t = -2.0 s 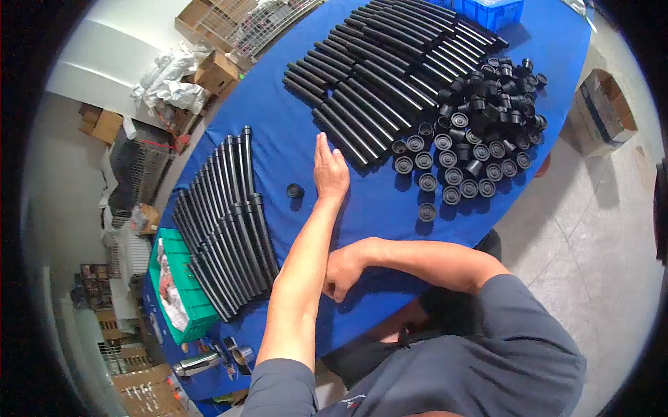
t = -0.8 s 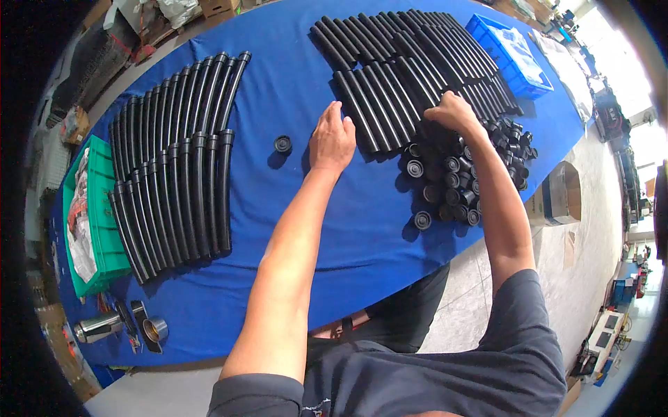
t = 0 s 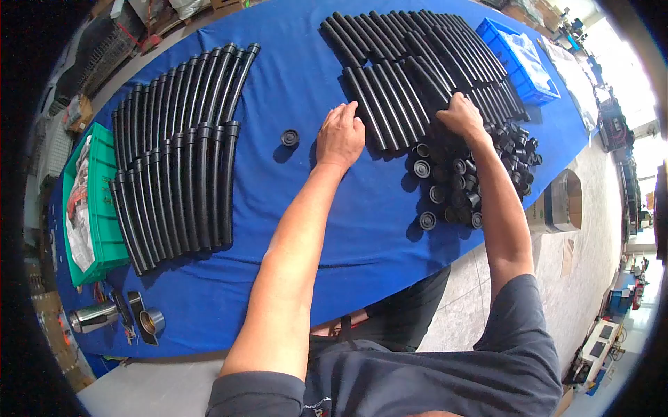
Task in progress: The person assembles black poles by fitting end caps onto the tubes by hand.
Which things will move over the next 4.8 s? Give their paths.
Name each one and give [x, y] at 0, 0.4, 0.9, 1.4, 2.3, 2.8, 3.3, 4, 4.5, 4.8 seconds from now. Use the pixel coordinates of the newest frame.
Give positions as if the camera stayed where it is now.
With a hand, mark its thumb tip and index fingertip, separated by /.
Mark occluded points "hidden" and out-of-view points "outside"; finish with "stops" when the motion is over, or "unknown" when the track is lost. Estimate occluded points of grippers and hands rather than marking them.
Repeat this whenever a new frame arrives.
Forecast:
black tube: [426, 83] [407, 156] [401, 255] [281, 207] [289, 225] [289, 224] [286, 224] [281, 226] [273, 225] [276, 225]
black tube: [435, 80] [416, 150] [412, 247] [294, 203] [301, 215] [300, 214] [300, 213] [294, 218] [286, 217] [288, 216]
pair of black tubes: hidden hidden hidden hidden [433, 62] [431, 62] [429, 58] [413, 115] [281, 186] [305, 174]
left hand: [355, 116]/[353, 102] [344, 104]/[342, 95] [329, 145]/[333, 139] [298, 209]/[291, 187] [303, 209]/[302, 199] [303, 209]/[303, 199] [304, 209]/[302, 198] [296, 210]/[289, 202] [286, 209]/[284, 204] [286, 210]/[287, 205]
right hand: [442, 113]/[457, 105] [438, 206]/[450, 185] [419, 296]/[433, 281] [314, 234]/[325, 219] [468, 75]/[457, 87] [471, 79]/[457, 84] [463, 76]/[451, 74] [478, 192]/[466, 186] [343, 220]/[332, 217] [352, 208]/[346, 205]

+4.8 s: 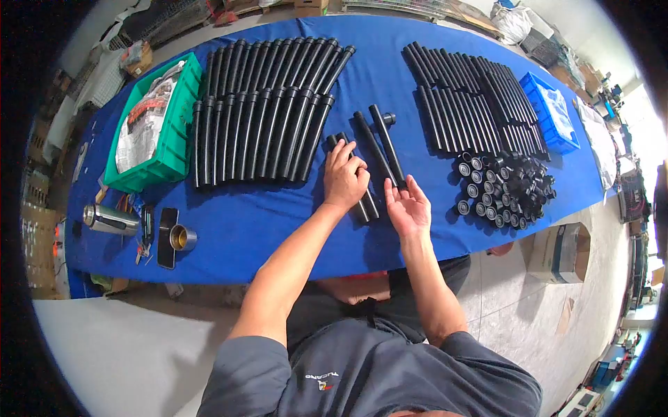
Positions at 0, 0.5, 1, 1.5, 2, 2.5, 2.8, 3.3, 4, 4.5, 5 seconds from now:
pair of black tubes: [381, 148] [408, 152] [374, 172] stops
bunch of black tubes: hidden hidden hidden hidden [500, 100] [500, 100] [501, 97] [498, 95] [507, 92] [407, 144] [397, 158]
left hand: [362, 169]/[362, 166] [361, 169]/[361, 167] [378, 175]/[382, 156] [384, 178]/[386, 166] stops
right hand: [413, 179]/[408, 176] [433, 187]/[430, 184] [403, 205]/[394, 198] [467, 199]/[455, 192] [531, 119]/[519, 126] [527, 120]/[515, 124] [526, 119]/[513, 123] [518, 112]/[509, 114] [532, 143]/[530, 139] [437, 184]/[428, 179] [424, 188]/[415, 181]

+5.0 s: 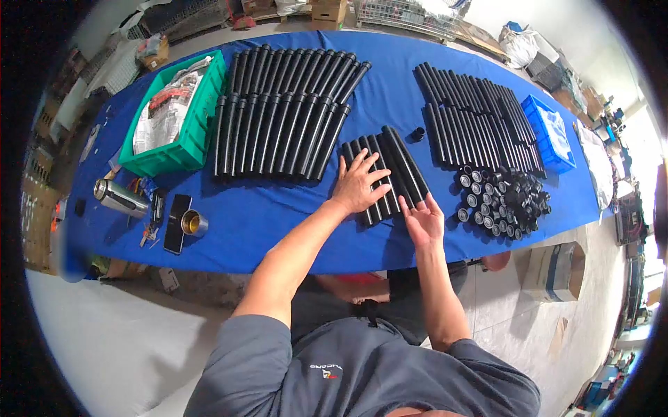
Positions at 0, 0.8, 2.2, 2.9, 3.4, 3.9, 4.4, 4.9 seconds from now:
bunch of black tubes: [404, 167] [423, 163] stops
black end cap: [419, 133] [419, 133] hidden [437, 182] [436, 190] [406, 221] stops
left hand: [388, 190]/[387, 174] [387, 188]/[386, 173] [389, 176]/[388, 160] [405, 166]/[404, 154] [392, 158]/[390, 143] [397, 407]/[403, 404] [338, 392]/[331, 392] [368, 345]/[370, 350]
right hand: [428, 194]/[420, 188] [429, 219]/[437, 206] [427, 127]/[427, 124] [433, 184]/[439, 178] [435, 193]/[444, 185] [396, 223]/[411, 216] stops

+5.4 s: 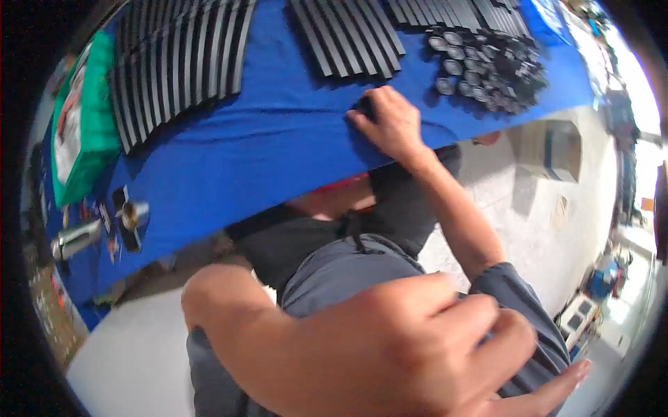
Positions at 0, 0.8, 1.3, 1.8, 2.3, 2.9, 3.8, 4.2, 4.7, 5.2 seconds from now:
black tube: [311, 34] [311, 34] [311, 34] [311, 34] [311, 34] [311, 34] [311, 34] [311, 34] [311, 34] [290, 44]
black end cap: [366, 106] [366, 106] [363, 107] [363, 107] [363, 107] [363, 107] [400, 92] [430, 86] stops
black end cap: [445, 87] [445, 87] [442, 87] [413, 91] [422, 76] [433, 60] stops
left hand: [483, 371]/[562, 390] [286, 85]/[288, 86] [284, 86]/[284, 88] [285, 85]/[284, 89] [284, 85]/[284, 88] [283, 85]/[284, 89] [284, 85]/[284, 89] [284, 86]/[286, 89] [298, 62]/[313, 30] [297, 41]/[287, 17]
right hand: [353, 116]/[373, 103] [355, 114]/[376, 94] [437, 97]/[449, 73] [406, 100]/[417, 78] [427, 83]/[436, 60] [421, 74]/[439, 50] [394, 98]/[411, 88] [424, 95]/[447, 86] [376, 110]/[387, 113] [377, 109]/[387, 111]

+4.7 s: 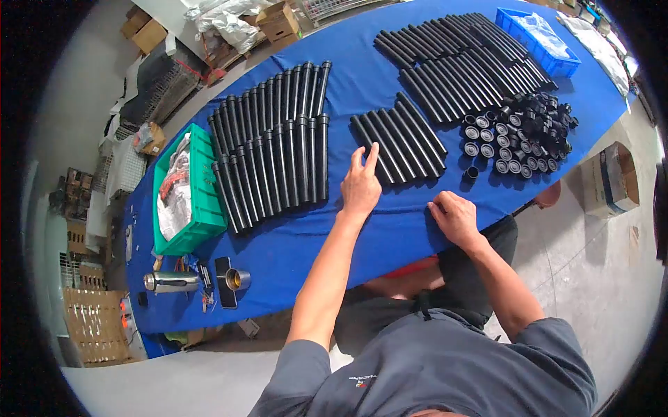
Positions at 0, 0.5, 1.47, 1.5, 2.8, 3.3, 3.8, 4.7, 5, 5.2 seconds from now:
black tube: [373, 149] [361, 158] [381, 244] [383, 242] [358, 240] [380, 240] [374, 232] [327, 224] stops
black end cap: [471, 174] [471, 174] [471, 174] [471, 174] [471, 174] [471, 174] [471, 174] [416, 207] [390, 216] [389, 218]
left hand: [368, 173]/[375, 146] [366, 155]/[354, 135] [367, 253]/[354, 235] [366, 254]/[352, 233] [347, 240]/[359, 241] [366, 254]/[385, 252] [358, 235]/[366, 225] [351, 224]/[342, 215] stops
right hand: [431, 205]/[440, 206] [431, 204]/[439, 205] [391, 257]/[378, 236] [391, 257]/[378, 235] [390, 250]/[380, 227] [399, 250]/[383, 228] [397, 249]/[390, 231] [412, 218]/[413, 201] [382, 229]/[380, 210] [382, 229]/[380, 212]

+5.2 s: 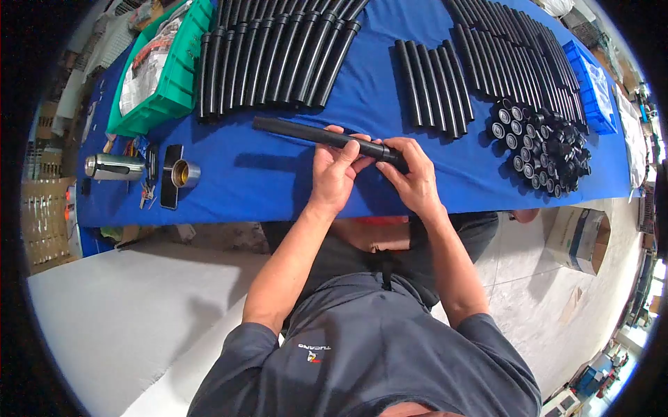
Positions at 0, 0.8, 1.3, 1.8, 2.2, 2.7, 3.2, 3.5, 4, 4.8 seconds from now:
black tube: [319, 137] [317, 134] [329, 148] [328, 145] [330, 148] [334, 147] [340, 148] stops
black end cap: [392, 156] [389, 156] [399, 160] [398, 162] stops
left hand: [353, 142]/[343, 129] [362, 142]/[352, 138] [325, 144]/[331, 133] [328, 143]/[332, 134] [329, 146]/[330, 135] [335, 147]/[333, 136] [333, 148]/[338, 138] stops
right hand: [381, 164]/[387, 144] [383, 166]/[389, 144] [381, 169]/[387, 151] [381, 168]/[388, 149] [376, 174]/[386, 157] [380, 172]/[388, 153] [380, 175]/[391, 158] stops

